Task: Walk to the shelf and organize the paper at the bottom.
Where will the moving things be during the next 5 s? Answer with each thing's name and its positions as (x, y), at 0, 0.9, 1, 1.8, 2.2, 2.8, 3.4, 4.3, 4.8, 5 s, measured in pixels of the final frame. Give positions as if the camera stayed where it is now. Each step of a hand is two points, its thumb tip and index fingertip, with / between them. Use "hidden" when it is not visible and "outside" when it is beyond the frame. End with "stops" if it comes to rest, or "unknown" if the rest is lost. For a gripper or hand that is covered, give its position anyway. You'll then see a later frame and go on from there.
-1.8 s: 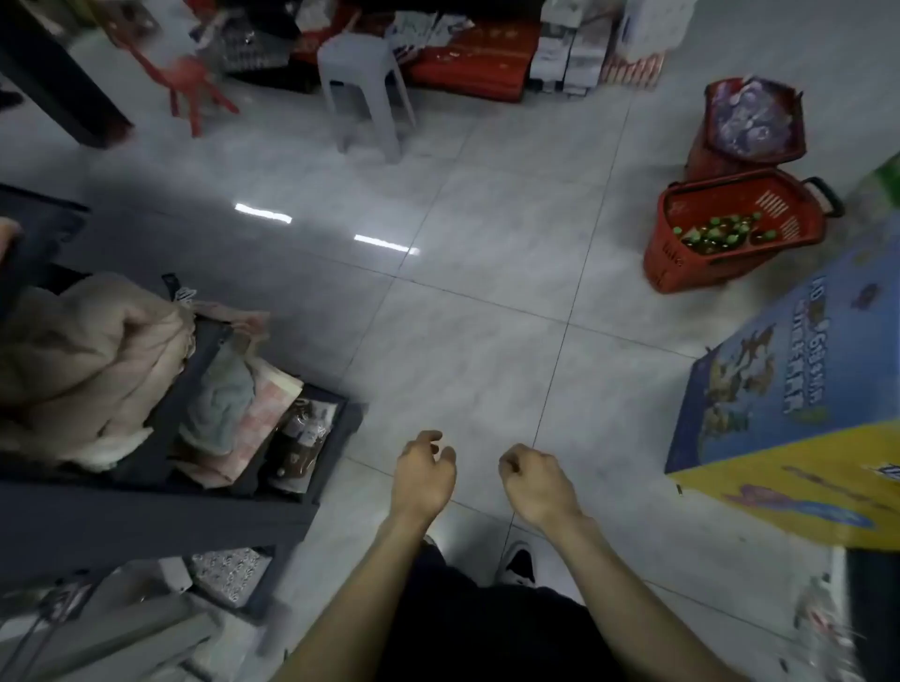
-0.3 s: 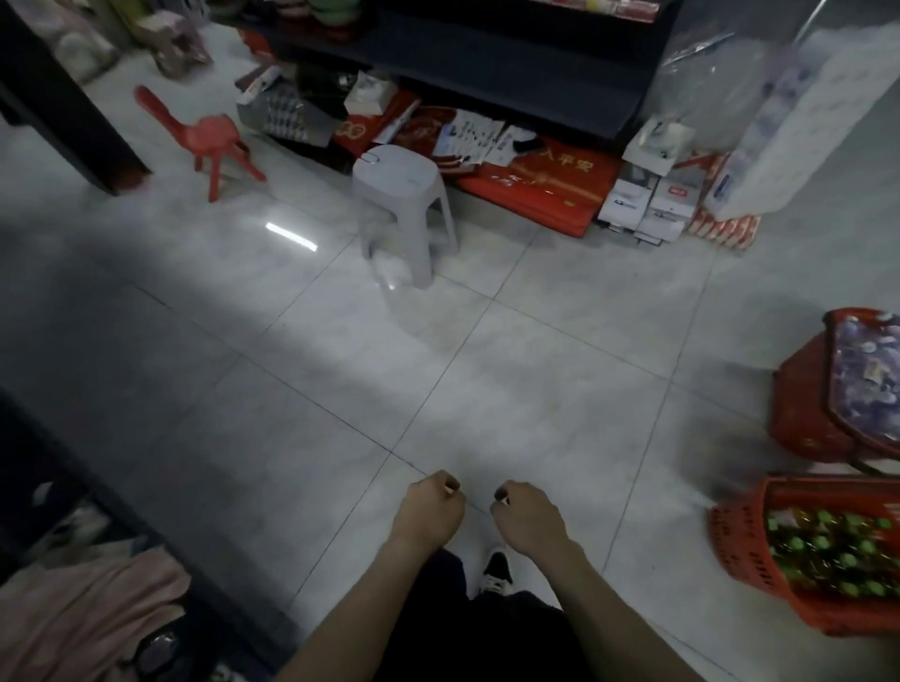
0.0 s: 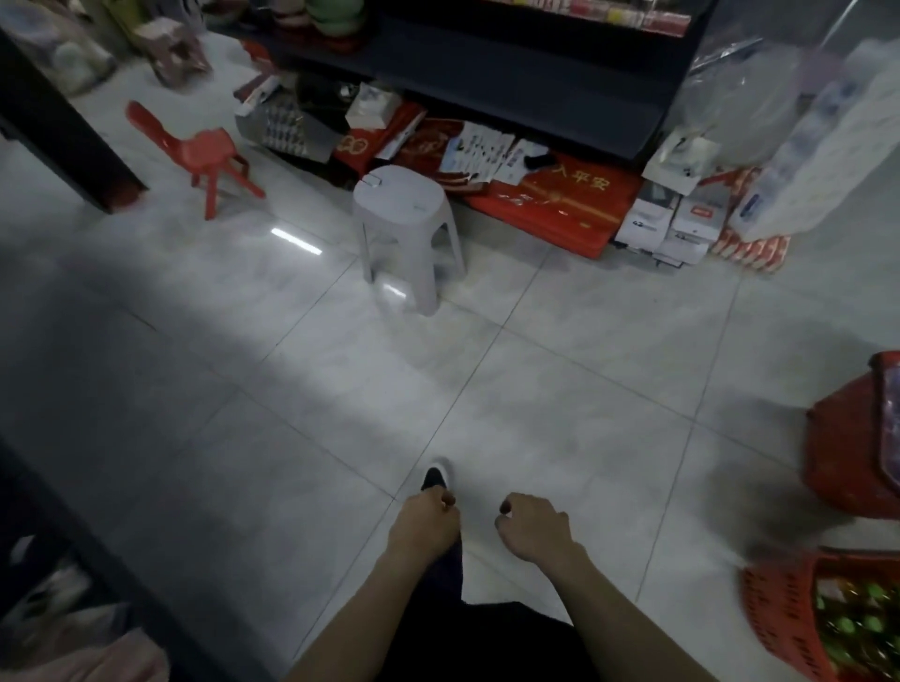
left hand: (447, 508)/(452, 504) (459, 238)/(460, 245) (467, 212)/(467, 220) (478, 102)/(473, 115) (478, 82)/(473, 95) (470, 45)/(472, 51) (458, 43)/(457, 55) (509, 111)/(514, 114) (522, 63)/(529, 65) (531, 36)/(537, 39)
right hand: (501, 515)/(502, 514) (509, 243)/(509, 252) (518, 214)/(518, 224) (506, 108)/(509, 119) (505, 93)/(507, 101) (484, 58)/(488, 66) (475, 57)/(478, 69) (512, 128)/(517, 135) (528, 75)/(537, 81) (543, 43)/(551, 52)

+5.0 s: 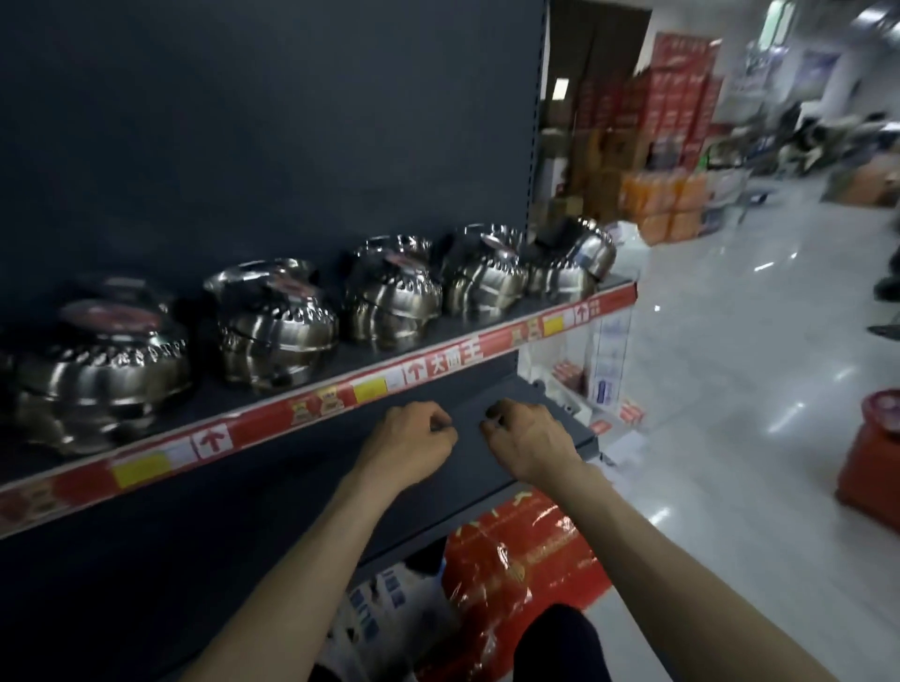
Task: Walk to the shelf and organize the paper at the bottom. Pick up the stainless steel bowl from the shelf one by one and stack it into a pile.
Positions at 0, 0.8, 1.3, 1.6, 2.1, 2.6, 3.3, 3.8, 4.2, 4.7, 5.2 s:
stainless steel bowl with red label: (581, 249) (581, 249) (581, 249) (581, 249) (581, 243) (580, 248) (562, 182) (496, 158) (491, 142) (502, 146) (495, 124)
left hand: (453, 428)/(454, 421) (504, 309)/(514, 301) (538, 271)/(543, 254) (587, 237)/(584, 214) (593, 246)/(574, 197) (593, 254)/(557, 224) (583, 185)/(550, 181) (496, 171)/(487, 150) (492, 187)/(456, 103) (459, 207)/(447, 48) (464, 186)/(440, 62)
right hand: (487, 421)/(494, 422) (564, 297)/(565, 303) (611, 278)/(608, 277) (609, 275)/(628, 255) (607, 257)/(629, 249) (587, 257)/(600, 259) (575, 185)/(602, 156) (514, 177)/(540, 147) (513, 136)/(532, 132) (556, 52)/(543, 116) (553, 15)/(522, 103)

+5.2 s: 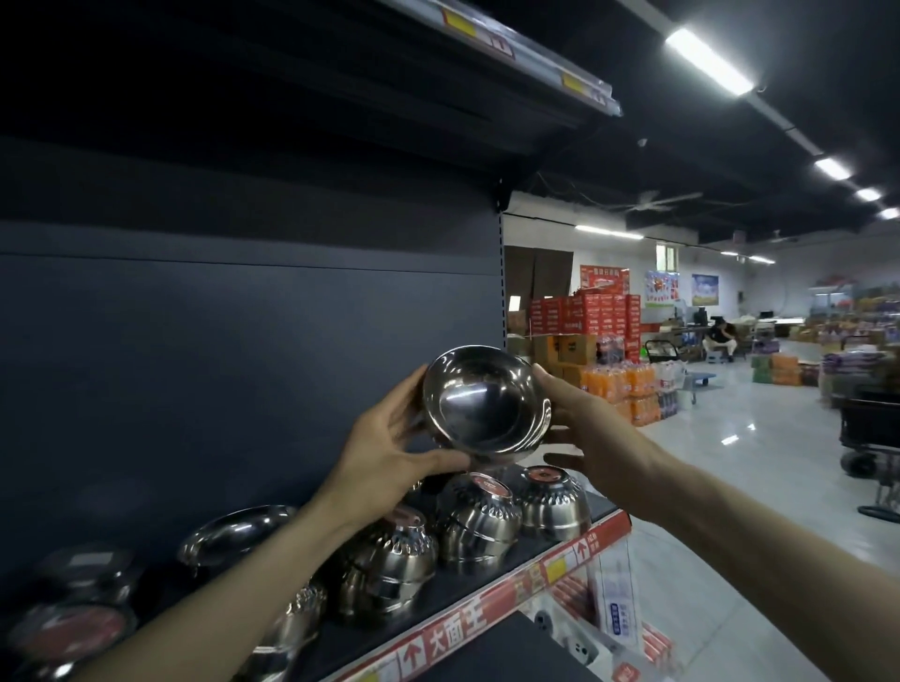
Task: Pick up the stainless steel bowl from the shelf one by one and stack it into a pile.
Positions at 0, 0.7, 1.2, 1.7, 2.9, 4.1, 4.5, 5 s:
stainless steel bowl with red label: (485, 404) (483, 423) (482, 416) (478, 427) (479, 452) (475, 459) stops
left hand: (467, 471)/(441, 371) (452, 416)/(455, 419) (464, 417)/(462, 412) (468, 437)/(463, 429) (473, 465)/(459, 447) (481, 522)/(459, 454) (505, 542)/(478, 450) (493, 547)/(462, 478)
right hand: (531, 362)/(508, 393) (506, 408)/(498, 417) (504, 415)/(504, 416) (494, 430)/(495, 427) (490, 451)/(495, 449) (523, 519)/(532, 495) (539, 516)/(546, 523) (501, 542)/(504, 548)

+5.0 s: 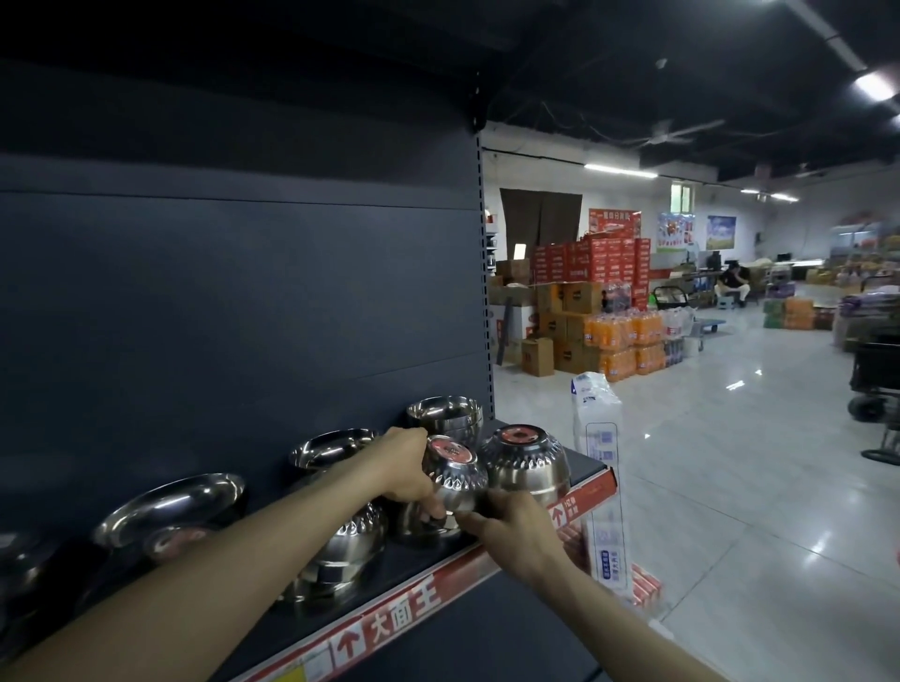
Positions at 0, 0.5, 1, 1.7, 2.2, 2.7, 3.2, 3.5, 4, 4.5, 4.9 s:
stainless steel bowl with red label: (449, 472) (443, 418) (431, 401) (423, 384) (434, 366) (430, 393) (411, 400) (404, 419) (422, 401) (439, 378) (442, 389)
left hand: (450, 519)/(423, 441) (448, 461)/(414, 369) (431, 457)/(416, 378) (417, 409)/(409, 366) (412, 459)/(361, 331) (394, 462)/(359, 326) (386, 461)/(373, 378) (360, 395)/(377, 406) (419, 408)/(403, 410) (437, 400)/(427, 383) (437, 413)/(428, 391)
right hand: (461, 513)/(467, 517) (468, 452)/(466, 456) (471, 434)/(464, 421) (458, 381)/(463, 354) (498, 346)/(478, 387) (503, 357)/(474, 429) (472, 352)/(462, 358) (431, 403)/(423, 395) (441, 398)/(450, 396) (458, 390)/(466, 375) (455, 404)/(461, 386)

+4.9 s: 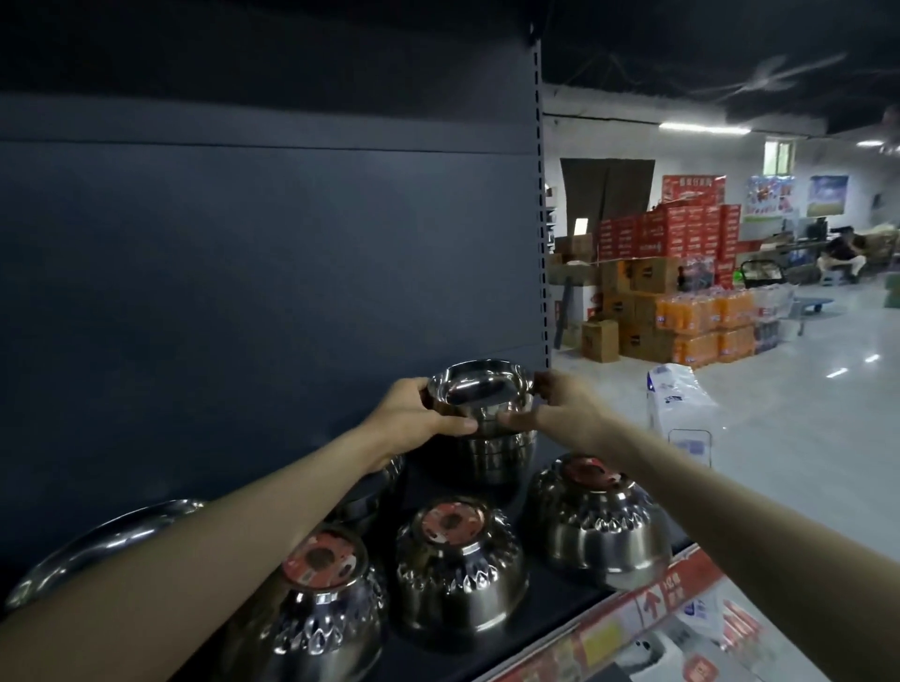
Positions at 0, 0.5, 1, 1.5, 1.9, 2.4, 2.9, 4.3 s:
stainless steel bowl with red label: (481, 397) (482, 419) stops
stainless steel bowl with red label: (309, 596) (309, 596) (309, 596) (309, 596) (309, 596) (311, 602) (328, 588) (412, 461)
left hand: (472, 432)/(462, 399) (478, 449)/(465, 435) (449, 451)/(432, 418) (405, 467)/(408, 437) (278, 536)/(289, 491) outside/(284, 514) outside/(264, 562) (307, 566)/(321, 465)
right hand: (498, 421)/(506, 394) (499, 432)/(524, 428) (502, 418)/(531, 413) (456, 454)/(478, 426) (347, 536)/(404, 461) outside/(372, 597) outside/(349, 632) (468, 548)/(477, 447)

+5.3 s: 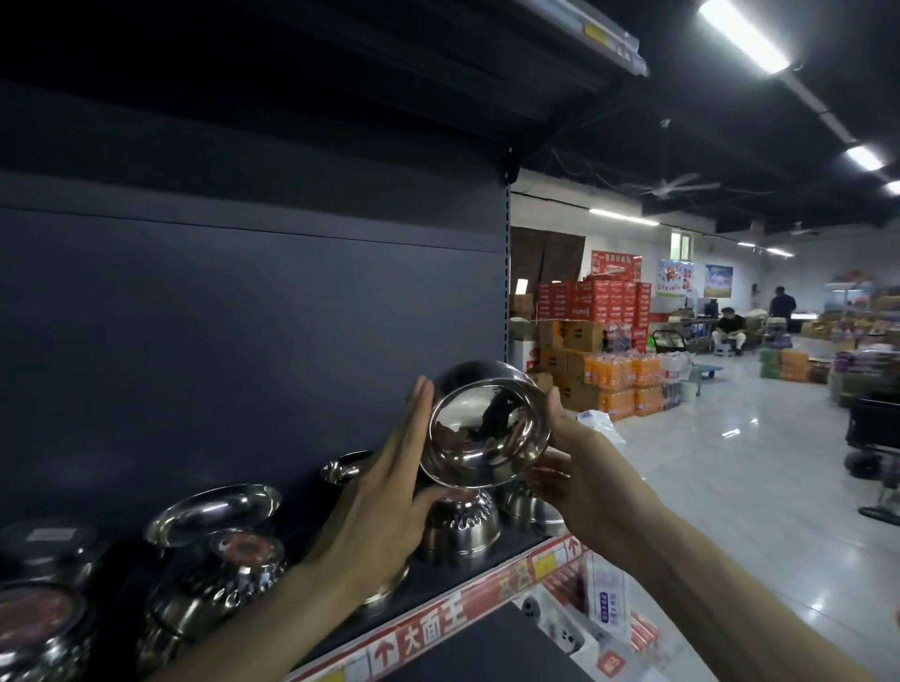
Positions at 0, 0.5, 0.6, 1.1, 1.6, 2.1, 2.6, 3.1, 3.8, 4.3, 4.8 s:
stainless steel bowl with red label: (485, 425) (470, 425) (464, 430) (471, 446) (482, 423) (470, 405) (466, 415) (467, 423) (474, 420) stops
left hand: (450, 486)/(419, 380) (467, 494)/(429, 387) (455, 466)/(432, 401) (448, 453)/(451, 433) (467, 416)/(461, 414) (456, 406)/(456, 396) (454, 427)/(453, 417) (453, 429)/(453, 421) (466, 437)/(452, 405) (476, 460)/(470, 423) (514, 492)/(499, 441)
right hand: (548, 390)/(508, 426) (553, 405)/(496, 434) (540, 414)/(489, 432) (515, 445)/(496, 445) (516, 423)/(506, 430) (494, 400)/(490, 411) (486, 417)/(487, 420) (483, 423)/(494, 430) (503, 449)/(510, 438) (546, 489)/(537, 482) (559, 516)/(578, 477)

